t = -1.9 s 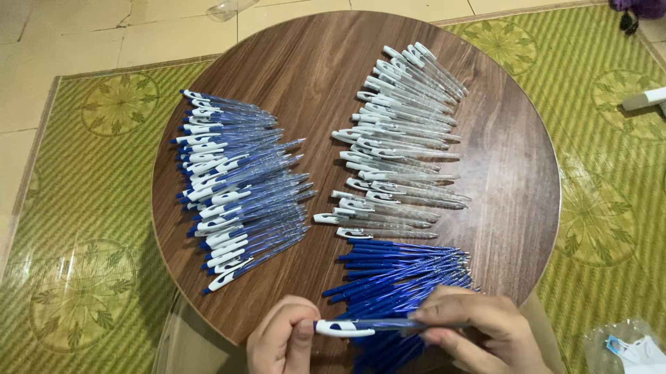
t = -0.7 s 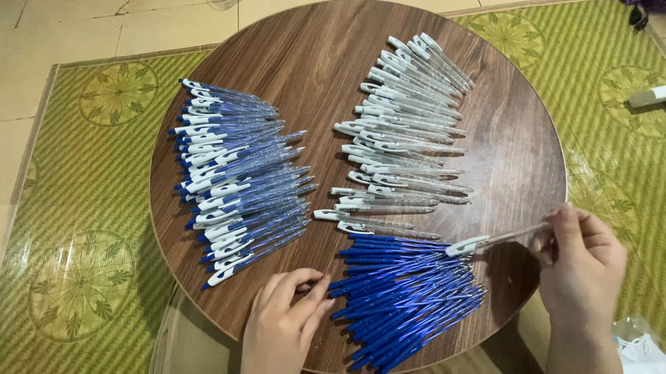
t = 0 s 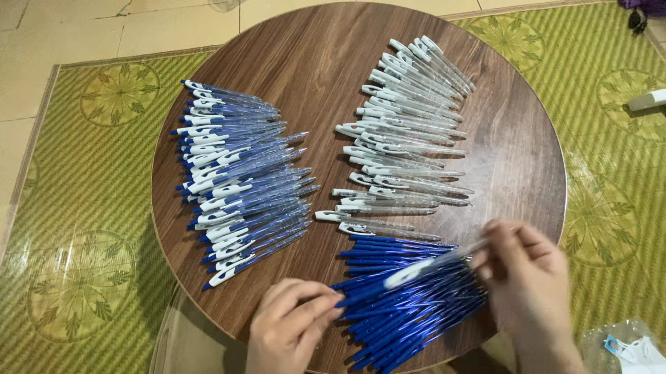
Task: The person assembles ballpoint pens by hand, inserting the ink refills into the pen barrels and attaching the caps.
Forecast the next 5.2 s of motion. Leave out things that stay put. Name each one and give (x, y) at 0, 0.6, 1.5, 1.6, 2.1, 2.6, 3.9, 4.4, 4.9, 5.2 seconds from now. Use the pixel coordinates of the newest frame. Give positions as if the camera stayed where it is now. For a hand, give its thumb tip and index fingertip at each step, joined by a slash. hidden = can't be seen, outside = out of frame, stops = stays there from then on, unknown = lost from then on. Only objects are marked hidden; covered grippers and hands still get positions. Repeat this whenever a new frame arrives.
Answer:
clear pen barrel with white clip: (439, 262) (372, 300) (375, 311) (377, 314) (381, 324) (375, 325) (380, 324) (383, 333) stops
blue ink refill: (395, 280) (362, 304) hidden hidden hidden hidden hidden hidden hidden hidden
left hand: (340, 307)/(341, 297) (309, 321)/(308, 319) (302, 317)/(306, 333) (305, 327)/(310, 329) (309, 340)/(308, 335) (301, 332)/(304, 352) (303, 312)/(315, 344) (306, 339)/(308, 366) (297, 340)/outside (316, 359)/(331, 337)
right hand: (494, 229)/(486, 233) (434, 270)/(430, 287) (431, 312)/(427, 295) (435, 312)/(429, 295) (442, 310)/(439, 312) (432, 324)/(425, 314) (432, 326)/(427, 306) (444, 324)/(428, 311) (443, 313)/(442, 325) (447, 305)/(444, 326)

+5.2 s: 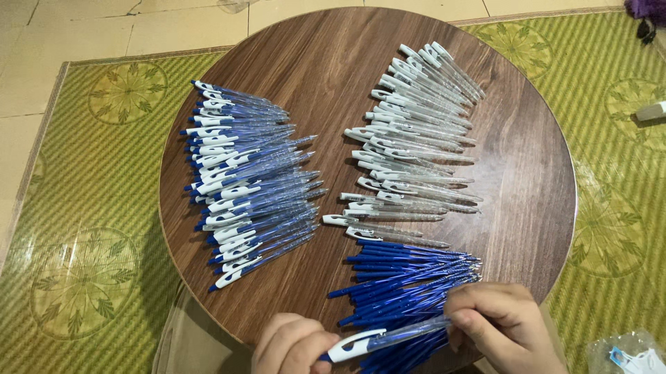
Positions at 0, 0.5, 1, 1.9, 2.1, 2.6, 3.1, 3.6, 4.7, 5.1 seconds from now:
clear pen barrel with white clip: (393, 336) (394, 334) (255, 218) hidden hidden hidden hidden hidden hidden hidden
clear pen barrel with white clip: (393, 214) (393, 214) (397, 214) (531, 251) (524, 251) (503, 251) (386, 302) (269, 226) hidden hidden
blue ink refill: hidden (383, 283) (383, 283) (383, 283) (383, 283) (388, 289) (375, 305) hidden hidden hidden
clear pen barrel with white clip: hidden hidden hidden (397, 207) (397, 207) (397, 207) (397, 207) (397, 207) (541, 251) (524, 251)
left hand: (323, 361)/(337, 339) (319, 343)/(319, 354) (190, 242)/(196, 242) (264, 289)/(234, 269) (263, 276)/(235, 254) (341, 313)/(336, 302) (320, 320)/(320, 314) (186, 239)/(206, 247) (329, 288)/(330, 268) (338, 274)/(341, 260)
right hand: (455, 311)/(451, 331) (450, 325)/(446, 331) (443, 228)/(438, 216) (597, 231)/(594, 242) (588, 231)/(582, 240) (560, 222)/(556, 228) (445, 282)/(441, 286) (436, 235)/(429, 216) (627, 233)/(616, 249) (595, 229)/(587, 245)

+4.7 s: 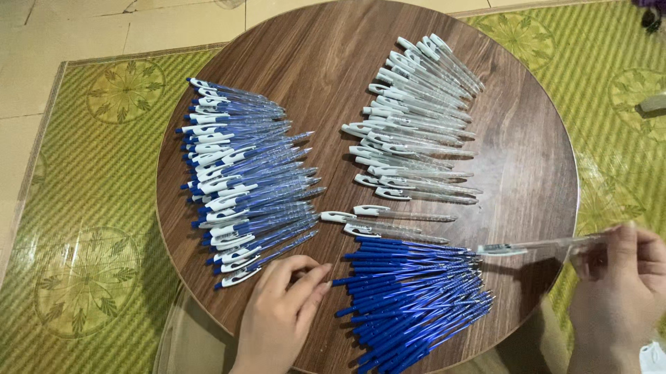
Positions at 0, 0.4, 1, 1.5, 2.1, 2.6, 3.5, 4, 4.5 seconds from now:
clear pen barrel with white clip: (541, 245) (523, 246) (520, 242) (505, 231) (413, 282) (265, 185) hidden hidden hidden
blue ink refill: (401, 256) (400, 256) (402, 254) (403, 250) (400, 285) hidden hidden hidden hidden
clear pen barrel with white clip: (404, 214) (404, 214) (404, 214) (404, 214) (404, 214) (404, 216) (500, 252) (495, 254) (494, 255)
left hand: (326, 286)/(327, 265) (336, 271)/(338, 257) (345, 265)/(348, 254) (343, 263)/(347, 255) (341, 305)/(343, 290) (212, 197)/(213, 203) (327, 296)/(328, 275) (329, 292)/(327, 287) (327, 291)/(325, 286)
right hand: (629, 226)/(618, 243) (596, 223)/(587, 239) (593, 219)/(582, 232) (569, 208)/(560, 218) (479, 260)/(480, 263) (438, 229)/(441, 214) (573, 226)/(560, 238) stops

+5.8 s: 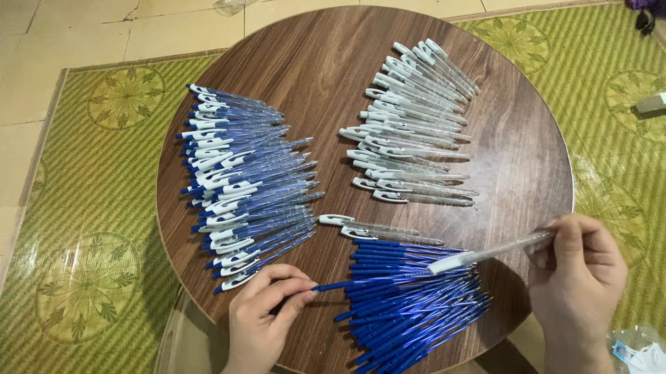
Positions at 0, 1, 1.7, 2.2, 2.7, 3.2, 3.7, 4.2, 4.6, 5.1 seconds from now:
clear pen barrel with white clip: (491, 251) (396, 308) (402, 315) (288, 250) (267, 214) hidden hidden hidden hidden hidden
blue ink refill: (373, 279) (386, 311) (394, 317) hidden hidden hidden hidden hidden hidden hidden
clear pen barrel with white clip: (368, 225) (368, 225) (368, 225) (368, 225) (378, 212) (569, 257) (536, 294) (443, 311) (331, 261) (244, 153)
blue ink refill: hidden hidden hidden hidden hidden hidden (412, 305) (431, 315) hidden hidden
left hand: (312, 289)/(314, 285) (325, 328)/(325, 313) (330, 330)/(328, 322) (228, 269)/(226, 269) (209, 229)/(206, 229) (289, 293)/(291, 282) (352, 324)/(356, 306) (371, 336)/(371, 325) (266, 275)/(273, 271) (186, 168)/(187, 166)
right hand: (566, 221)/(554, 229) (474, 280)/(464, 318) (471, 305)/(462, 301) (458, 253)/(453, 240) (400, 220)/(409, 214) (654, 242)/(618, 258) (613, 268)/(594, 290) (517, 282)/(500, 288) (446, 268)/(431, 243) (453, 217)/(464, 206)

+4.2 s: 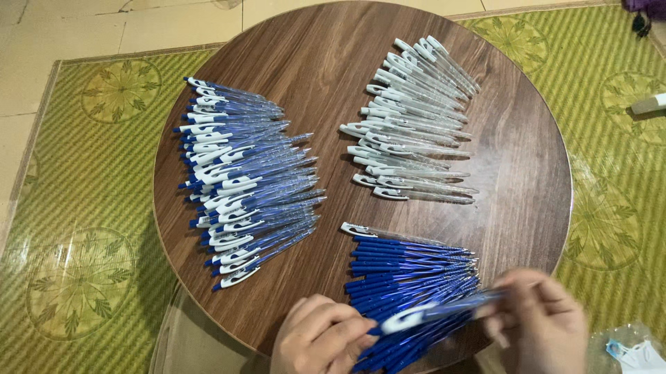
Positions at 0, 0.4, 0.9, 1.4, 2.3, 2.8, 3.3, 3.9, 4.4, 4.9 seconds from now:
clear pen barrel with white clip: (445, 310) (331, 259) (243, 149) hidden hidden hidden hidden hidden hidden hidden
clear pen barrel with white clip: (423, 196) (423, 196) (429, 201) (548, 263) (432, 269) (370, 292) (237, 150) hidden hidden hidden
blue ink refill: hidden hidden hidden (399, 278) (401, 279) (366, 292) hidden hidden hidden hidden
clear pen barrel with white clip: (391, 236) (391, 236) (391, 236) (391, 236) (391, 236) (391, 236) (392, 234) (480, 270) (500, 266) (534, 265)
left hand: (373, 334)/(372, 324) (265, 272)/(273, 269) (184, 164)/(185, 162) (287, 287)/(292, 267) (344, 299)/(341, 291) (301, 286)/(308, 296) (174, 151)/(174, 167) (277, 256)/(278, 244) (329, 319)/(332, 308) (341, 316)/(341, 308)
right hand: (517, 281)/(500, 287) (447, 266)/(432, 242) (453, 216)/(464, 205) (633, 249)/(607, 259) (489, 242)/(475, 252) (426, 301)/(417, 291) (401, 236)/(403, 232) (500, 289)/(493, 265) (543, 301)/(554, 282) (592, 254)/(575, 265)

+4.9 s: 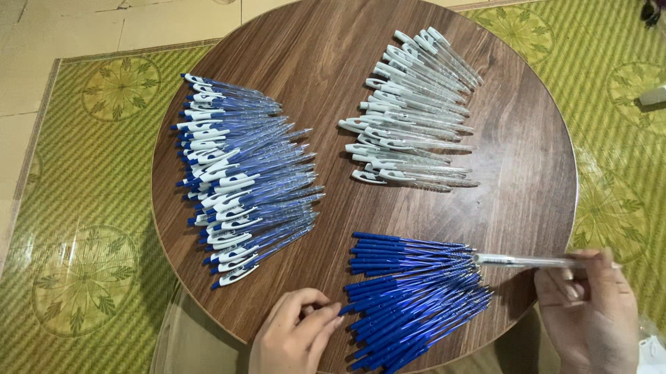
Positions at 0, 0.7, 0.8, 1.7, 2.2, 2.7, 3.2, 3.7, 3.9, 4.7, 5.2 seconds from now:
clear pen barrel with white clip: (536, 262) (513, 269) (518, 265) (393, 341) (242, 184) hidden hidden hidden hidden hidden hidden
blue ink refill: (395, 291) (387, 291) (387, 290) (388, 339) hidden hidden hidden hidden hidden hidden hidden
clear pen barrel with white clip: (429, 179) (429, 179) (429, 179) (429, 179) (429, 178) (526, 221) (536, 238) (515, 223) (461, 237) (306, 212) (244, 182)
blue ink refill: hidden hidden hidden (410, 243) (410, 243) (410, 243) (412, 241) (412, 234) (429, 244) hidden hidden
clear pen barrel with white clip: (402, 182) (402, 182) (402, 182) (402, 182) (402, 182) (402, 182) (402, 182) (402, 182) (402, 182) (402, 182) (452, 204)
left hand: (339, 315)/(339, 306) (330, 312)/(329, 308) (327, 311)/(329, 306) (330, 317)/(333, 333) (174, 192)/(177, 203) (251, 255)/(244, 239) (348, 241)/(356, 225) (356, 241)/(351, 239) (370, 261)/(370, 254) (232, 232)/(245, 239) (185, 215)/(187, 213)
right hand: (595, 250)/(577, 262) (576, 252)/(553, 259) (581, 249)/(557, 259) outside/(434, 359) (441, 194)/(458, 178) (600, 204)/(575, 212) (599, 214)/(586, 238) (567, 198)/(550, 213) (523, 209)/(504, 219) (454, 214)/(453, 194) (507, 200)/(513, 196)

